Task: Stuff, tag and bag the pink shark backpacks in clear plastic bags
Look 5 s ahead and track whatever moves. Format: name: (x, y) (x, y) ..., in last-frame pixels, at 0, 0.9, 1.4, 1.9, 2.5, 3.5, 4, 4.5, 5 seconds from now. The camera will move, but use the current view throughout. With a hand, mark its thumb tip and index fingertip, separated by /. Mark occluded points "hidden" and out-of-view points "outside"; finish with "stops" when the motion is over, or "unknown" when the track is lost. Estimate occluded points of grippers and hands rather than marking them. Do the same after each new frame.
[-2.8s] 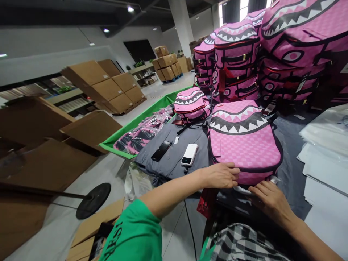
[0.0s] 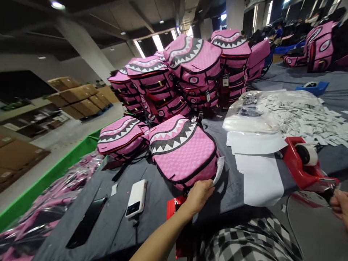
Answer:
pink shark backpack: (183, 154) (186, 151) (188, 150) (187, 150) (187, 152) (180, 154) (190, 143) (187, 154) (181, 155)
white tissue paper wrap: (219, 171) (216, 172) (218, 170) (218, 171) (212, 181) (182, 204) stops
left hand: (213, 187)/(211, 191) (218, 191)/(211, 192) (216, 184)/(222, 183) (215, 185)/(215, 175) (193, 197)/(196, 189) (191, 183)/(183, 171) (172, 163)/(164, 158) (211, 176)/(218, 175) (186, 220)/(186, 211)
right hand: (332, 185)/(338, 193) (215, 183)/(217, 190) (210, 181)/(212, 181) (218, 181)/(226, 189) (222, 184)/(219, 183) unknown

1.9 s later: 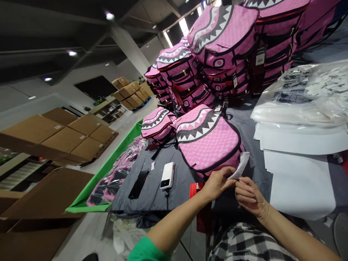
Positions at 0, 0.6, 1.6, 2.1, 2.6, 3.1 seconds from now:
pink shark backpack: (208, 142) (208, 144) (200, 145) (212, 135) (208, 146) (201, 146)
white tissue paper wrap: (240, 167) (233, 177) (201, 192) stops
left hand: (236, 181)/(236, 170) (212, 187)/(216, 180) (210, 175)/(203, 163) (193, 153)/(188, 147) (232, 171)/(240, 171) (205, 206)/(205, 198)
right hand: (240, 178)/(248, 188) (243, 183)/(241, 180) unknown

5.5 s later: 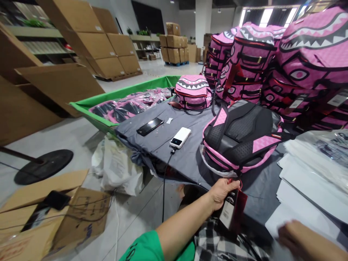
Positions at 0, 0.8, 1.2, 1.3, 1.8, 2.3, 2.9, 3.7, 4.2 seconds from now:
white tissue paper sheet: (285, 228) (236, 187) (238, 187) (238, 186) (257, 199) (235, 186) (236, 182) (235, 184) (239, 183)
left hand: (241, 183)/(237, 189) (235, 190)/(230, 183) (237, 176)/(234, 176) (237, 177)/(235, 175) (237, 177)/(236, 175) (236, 176)/(236, 178) (237, 179)/(239, 177) (237, 177)/(240, 182) (239, 186)/(241, 178)
right hand: (261, 212)/(276, 225) (240, 178)/(240, 177) (241, 178)/(238, 176) (241, 177)/(239, 176) (251, 173)/(249, 173) (238, 177)/(239, 181) (243, 187)/(239, 180) (241, 178)/(238, 181) (240, 179)/(239, 178)

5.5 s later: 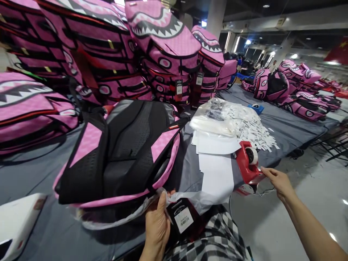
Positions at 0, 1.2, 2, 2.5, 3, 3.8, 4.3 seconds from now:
pink shark backpack: (124, 158) (124, 158) (128, 153) (124, 167) (160, 188) (153, 155) (160, 161)
white tissue paper sheet: (193, 201) (179, 204) (183, 204) (183, 211) hidden hidden hidden
left hand: (166, 192)/(164, 194) (161, 193)/(165, 183) (158, 191)/(160, 185) (158, 207)/(167, 191) (43, 182)/(54, 200) (96, 111)/(88, 119) (137, 117)/(123, 120)
right hand: (260, 168)/(259, 170) (162, 187)/(167, 188) (163, 186)/(168, 192) (160, 200)/(164, 206) (209, 162)/(208, 155) (114, 124)/(96, 120) (130, 197)/(142, 194)

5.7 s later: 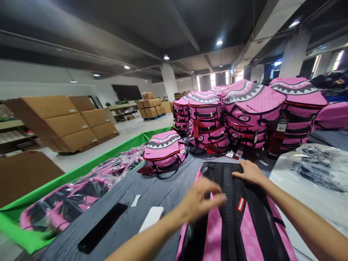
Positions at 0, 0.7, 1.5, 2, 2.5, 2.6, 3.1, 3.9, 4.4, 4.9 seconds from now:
pink shark backpack: (235, 217) (232, 241) (233, 227) (231, 221) (234, 227) (233, 223) (231, 226) (227, 230) (223, 210) (222, 211)
clear plastic bag: (313, 174) (313, 174) (313, 174) (313, 174) (313, 174) (313, 174) (313, 174) (313, 174) (325, 176) (324, 183)
left hand: (219, 184)/(217, 176) (211, 195)/(213, 189) (231, 194)/(226, 184) (238, 234)/(234, 226) (232, 228)/(233, 216) (229, 214)/(226, 197) (229, 215)/(221, 192) (227, 195)/(223, 182) (225, 193)/(223, 181) (223, 193)/(222, 181)
right hand: (232, 172)/(236, 163) (238, 196)/(234, 188) (231, 182)/(231, 174) (226, 204)/(222, 191) (226, 259)/(225, 254) outside (225, 215)/(217, 209) (228, 195)/(229, 186) (285, 181)/(290, 187) unknown

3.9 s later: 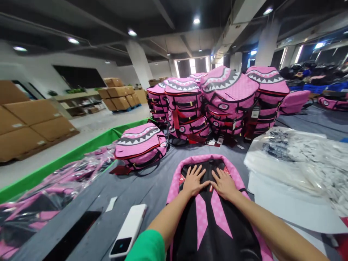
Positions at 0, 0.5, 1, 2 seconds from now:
pink shark backpack: (211, 214) (208, 197) (207, 198) (206, 216)
clear plastic bag: (285, 156) (286, 155) (285, 161) (276, 193)
left hand: (210, 183)/(207, 171) (208, 182)/(206, 171) (207, 182)/(206, 171) (216, 183)/(217, 187)
right hand: (211, 183)/(212, 174) (258, 162)/(262, 167) unknown

